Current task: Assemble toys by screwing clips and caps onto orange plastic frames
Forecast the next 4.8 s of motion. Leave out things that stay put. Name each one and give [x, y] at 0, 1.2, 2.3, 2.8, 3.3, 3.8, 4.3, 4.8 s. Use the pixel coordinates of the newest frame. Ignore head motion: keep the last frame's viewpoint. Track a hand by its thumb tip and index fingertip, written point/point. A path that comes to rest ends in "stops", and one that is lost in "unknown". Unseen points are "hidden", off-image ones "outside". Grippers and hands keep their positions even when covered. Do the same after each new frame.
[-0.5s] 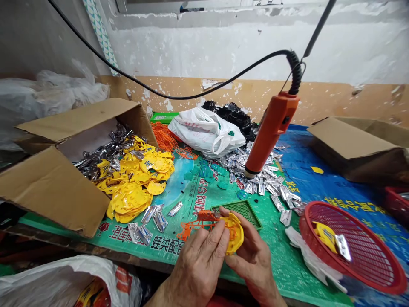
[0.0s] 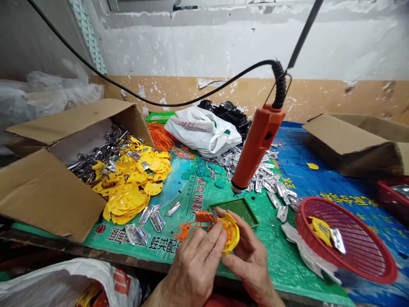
orange toy frame with yellow cap: [217, 231] [203, 262] [207, 259] stops
orange electric screwdriver: [257, 148] [257, 148] [255, 134] [272, 162] [268, 168] [265, 169] stops
left hand: [214, 253]/[226, 232] [212, 233]/[209, 243] [216, 230]/[218, 238] [211, 231]/[213, 239] [212, 231]/[213, 237] stops
right hand: [223, 259]/[229, 216] [209, 235]/[208, 228] [232, 149]/[237, 138] [246, 167]/[254, 166] [243, 171]/[251, 170] [241, 173]/[248, 171] stops

